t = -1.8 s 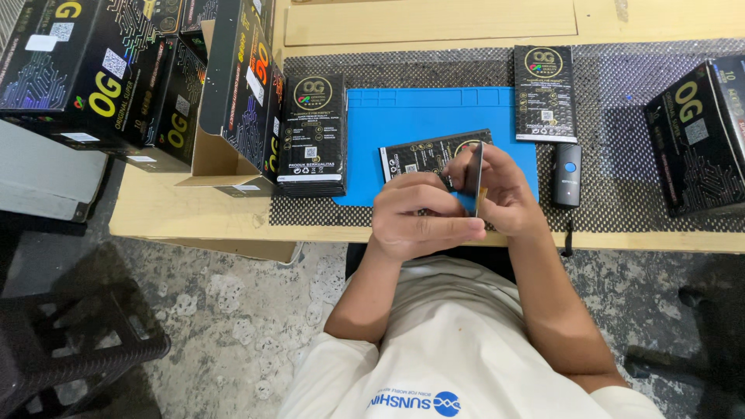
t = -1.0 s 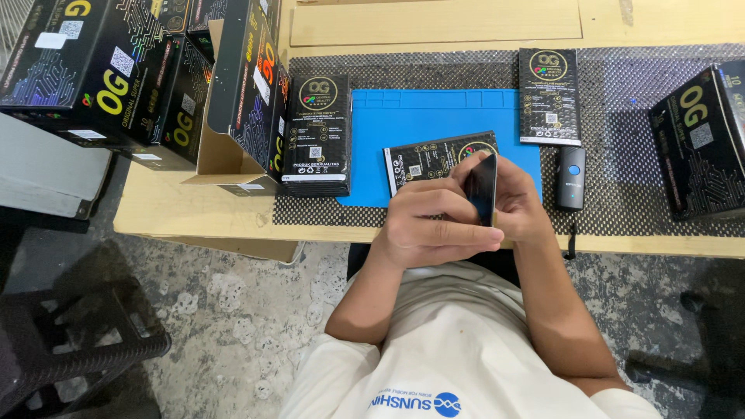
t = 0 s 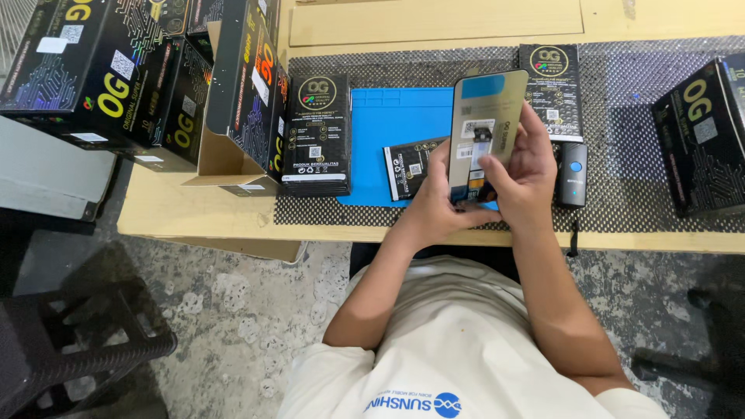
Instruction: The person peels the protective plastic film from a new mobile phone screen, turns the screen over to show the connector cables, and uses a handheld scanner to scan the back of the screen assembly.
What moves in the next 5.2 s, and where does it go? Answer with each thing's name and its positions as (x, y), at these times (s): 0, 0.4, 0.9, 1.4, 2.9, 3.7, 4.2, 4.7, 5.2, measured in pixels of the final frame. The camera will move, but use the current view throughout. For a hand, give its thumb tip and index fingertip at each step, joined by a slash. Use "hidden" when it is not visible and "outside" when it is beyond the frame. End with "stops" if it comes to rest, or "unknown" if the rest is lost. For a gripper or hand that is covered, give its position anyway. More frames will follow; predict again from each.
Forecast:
phone screen assembly: (484, 136) (479, 143) (464, 157) (460, 156) (470, 163) (471, 163) (470, 164) (458, 152) (457, 149)
black handheld barcode scanner: (572, 173) (572, 173) (572, 173) (577, 176) (568, 303) (570, 299) (573, 295) (577, 176) (571, 185)
left hand: (501, 223)/(461, 138) (489, 229)/(450, 142) (485, 236)/(446, 157) (487, 240)/(444, 157) (484, 248)/(450, 157) (485, 250)/(450, 159) (482, 247)/(450, 159) (478, 215)/(442, 153) (477, 206)/(439, 150)
right hand: (478, 157)/(521, 100) (523, 185)/(524, 111) (643, 170)/(662, 152) (549, 196)/(588, 159) (555, 324)/(583, 296) (560, 316)/(585, 295) (566, 320)/(588, 294) (576, 200)/(580, 173) (572, 227)/(567, 187)

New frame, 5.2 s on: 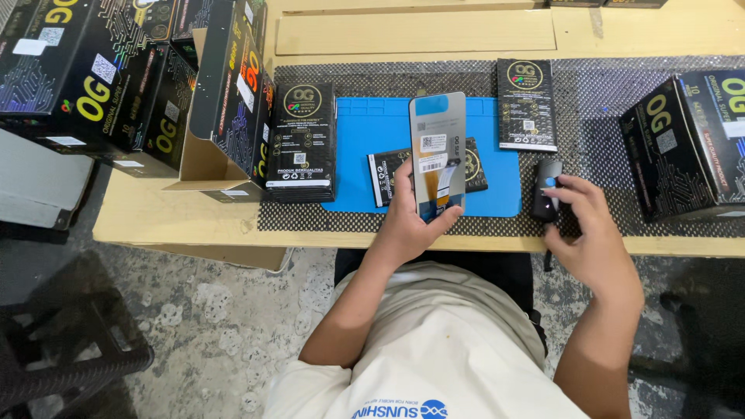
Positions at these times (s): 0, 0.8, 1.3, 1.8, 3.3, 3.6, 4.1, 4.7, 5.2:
phone screen assembly: (439, 155) (532, 173) (613, 168) (615, 157) hidden hidden hidden hidden hidden
black OG packaging sleeve: (402, 172) (402, 172) (446, 170) (476, 183) (524, 140) (573, 81) (529, 100) (512, 100) (527, 108)
left hand: (458, 210)/(422, 155) (495, 219)/(519, 183) (457, 203)/(440, 133) (481, 225)/(470, 150) (507, 166)/(485, 124) (532, 155)/(529, 101) (500, 141)/(517, 124) (500, 159)/(508, 134) (333, 210)/(309, 182)
right hand: (550, 230)/(544, 192) (517, 211)/(512, 198) (588, 202)/(601, 192) (570, 189)/(586, 163) (482, 213)/(491, 173) (576, 143)/(601, 93) (550, 130)/(551, 108) (521, 136)/(533, 108) (367, 221)/(359, 180)

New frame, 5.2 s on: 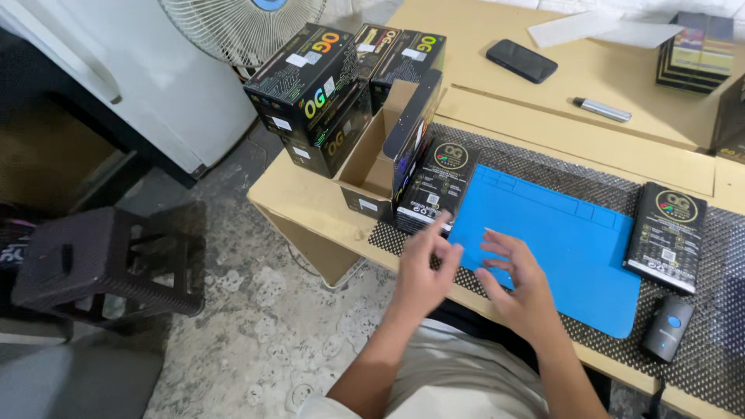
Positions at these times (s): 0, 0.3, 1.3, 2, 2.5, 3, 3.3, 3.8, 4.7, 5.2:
phone screen assembly: hidden hidden hidden hidden hidden (632, 343) (672, 351) outside (609, 260) (598, 260)
black OG packaging sleeve: (439, 183) (439, 183) (554, 282) (553, 276) (553, 288) (560, 296) (560, 287) (553, 267) (549, 254) (549, 254)
clear printed protective film: hidden hidden hidden hidden hidden (632, 343) (672, 351) outside (609, 260) (598, 260)
left hand: (460, 247)/(451, 216) (446, 236)/(427, 200) (497, 286)/(508, 274) (529, 296)/(520, 222) (522, 299)/(523, 238) (526, 307)/(528, 235) (524, 299)/(523, 228) (523, 291)/(515, 219) (556, 311)/(562, 291) (563, 321)/(568, 298)
right hand: (479, 270)/(487, 232) (479, 281)/(483, 244) (671, 325)/(684, 292) (617, 308)/(622, 300) (598, 310)/(595, 296) (627, 348)/(626, 331) (727, 381)/(693, 401) outside (693, 224)/(688, 226) (633, 220)/(652, 234)

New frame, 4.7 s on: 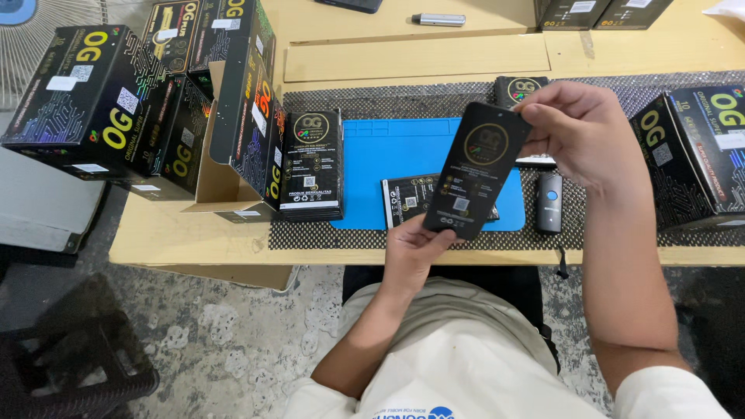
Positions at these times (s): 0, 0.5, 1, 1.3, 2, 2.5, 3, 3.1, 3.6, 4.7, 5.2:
phone screen assembly: (476, 170) (467, 175) (449, 158) (455, 165) (479, 171) (472, 164) (475, 181) (477, 185) (477, 193) stops
clear printed protective film: (476, 170) (467, 175) (457, 242) (499, 267) (481, 193) (486, 201) (488, 232) (492, 239) (492, 251) (488, 253) (486, 252)
left hand: (454, 235)/(453, 214) (463, 241)/(460, 218) (454, 232)/(441, 210) (446, 233)/(440, 207) (445, 237)/(441, 189) (415, 196)/(402, 156) (411, 214)/(399, 173) (412, 218)/(397, 177) (413, 230)/(397, 188) (409, 226)/(397, 187) (409, 224)/(398, 185)
right hand: (525, 109)/(523, 112) (477, 126)/(496, 133) (487, 294)/(488, 291) (569, 292)/(574, 297) (568, 179)/(567, 175) (560, 208)/(557, 207) (560, 234)/(552, 232) (561, 239)/(551, 238) (564, 245)/(552, 247) (563, 255)/(554, 257) (564, 259)/(554, 259)

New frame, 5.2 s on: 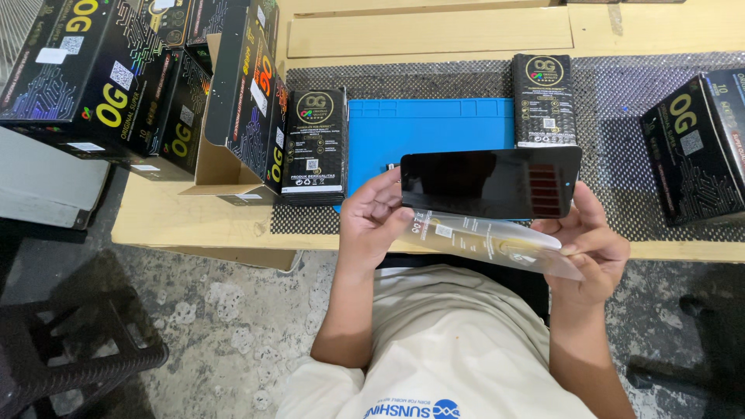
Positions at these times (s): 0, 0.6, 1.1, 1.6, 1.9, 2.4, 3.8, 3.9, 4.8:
phone screen assembly: (490, 183) (487, 181) (478, 181) (481, 188) (479, 190) (478, 192) (494, 157) (495, 157) (501, 200)
clear printed protective film: (492, 242) (483, 238) (483, 209) (481, 188) (479, 190) (480, 194) (497, 132) (498, 133) (511, 162)
left hand: (412, 211)/(402, 170) (411, 200)/(400, 161) (412, 199)/(411, 155) (415, 204)/(415, 159) (405, 202)/(409, 163) (408, 184)/(413, 167) (410, 141)/(410, 131) (410, 141)/(410, 130) (420, 177)/(423, 170)
right hand: (575, 252)/(564, 251) (568, 252)/(559, 254) (567, 217)/(558, 216) (577, 209)/(577, 198) (558, 208)/(561, 206) (559, 196)/(554, 197) (597, 117)/(603, 118) (601, 118)/(607, 118) (614, 114)/(617, 117)

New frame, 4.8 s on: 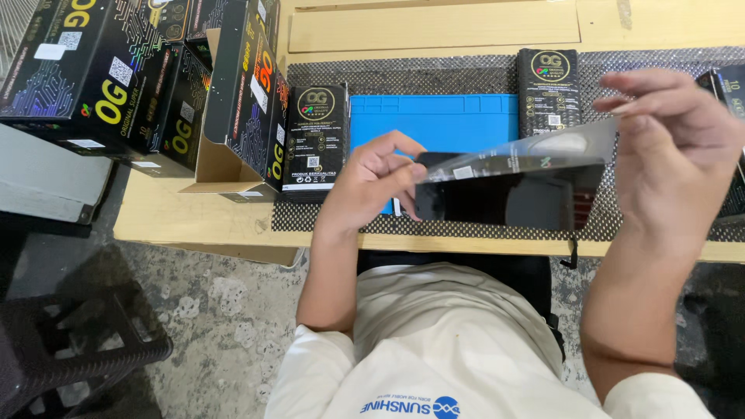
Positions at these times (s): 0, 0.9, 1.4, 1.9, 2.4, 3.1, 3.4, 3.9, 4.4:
phone screen assembly: (508, 196) (488, 166) (489, 144) (482, 135) (462, 115) (489, 142) (485, 145) (482, 146) (473, 149)
clear printed protective film: (518, 156) (488, 166) (489, 144) (482, 135) (462, 115) (489, 142) (485, 145) (482, 146) (473, 149)
left hand: (424, 171)/(427, 164) (410, 162)/(411, 154) (432, 184)/(433, 174) (426, 185)/(422, 176) (425, 183)/(412, 172) (465, 204)/(447, 179) (468, 206)/(455, 169) (459, 197)/(457, 169) (457, 174)/(463, 158)
right hand: (626, 107)/(629, 110) (643, 208)/(644, 217) (456, 240)/(455, 174) (496, 198)/(494, 146) (508, 174)/(504, 131) (481, 184)/(480, 165) (480, 183)/(479, 168) (479, 185)/(478, 173) (469, 186)/(469, 176)

